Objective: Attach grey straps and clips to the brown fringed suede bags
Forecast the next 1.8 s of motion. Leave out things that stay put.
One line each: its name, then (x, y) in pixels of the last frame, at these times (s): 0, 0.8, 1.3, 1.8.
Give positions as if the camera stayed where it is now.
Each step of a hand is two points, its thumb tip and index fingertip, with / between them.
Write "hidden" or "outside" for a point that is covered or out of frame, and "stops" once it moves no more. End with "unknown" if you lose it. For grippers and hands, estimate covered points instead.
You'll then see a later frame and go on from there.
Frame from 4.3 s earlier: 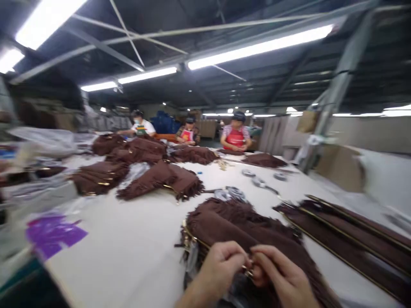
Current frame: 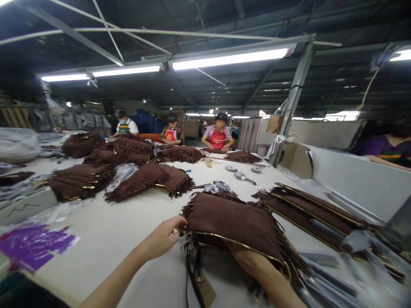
left hand: (180, 233)/(190, 229) (206, 218)/(197, 230) (201, 201)/(199, 214) (220, 211)/(223, 200)
right hand: (236, 241)/(222, 237) (221, 233)/(216, 225) (297, 256)/(295, 241) unknown

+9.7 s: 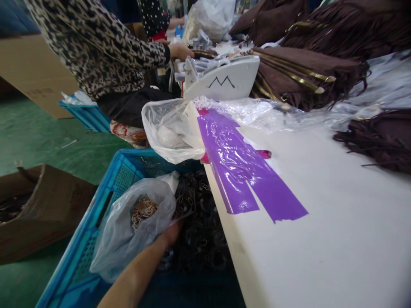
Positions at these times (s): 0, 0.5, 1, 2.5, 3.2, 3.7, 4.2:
left hand: (183, 228)/(190, 219) (171, 249)/(180, 245) unknown

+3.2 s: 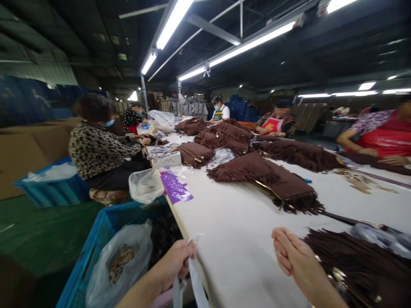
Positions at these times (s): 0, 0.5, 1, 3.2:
right hand: (271, 230)/(270, 242) (240, 252)/(244, 269) (244, 215)/(245, 226) (280, 243)/(276, 248)

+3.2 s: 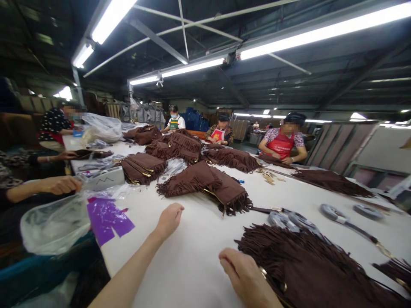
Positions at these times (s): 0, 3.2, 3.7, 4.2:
brown fringed suede bag: (315, 272) (315, 272) (315, 272) (327, 299)
coiled grey strap with clips: (283, 222) (295, 211) (230, 260) (218, 273)
left hand: (181, 213)/(185, 211) (297, 212)/(298, 212) (224, 263)/(226, 260) outside

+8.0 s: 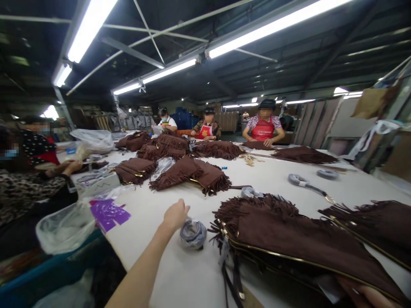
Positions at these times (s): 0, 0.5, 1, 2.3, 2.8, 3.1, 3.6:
brown fringed suede bag: (294, 241) (293, 237) (295, 243) (284, 240) stops
coiled grey strap with clips: (193, 234) (202, 205) (277, 217) (279, 219) (278, 220) stops
left hand: (189, 208)/(189, 212) (208, 192)/(205, 192) (320, 233)/(334, 240) (355, 243)/(362, 253) (350, 258)/(351, 259) (347, 262)/(350, 267) (346, 260)/(352, 270)

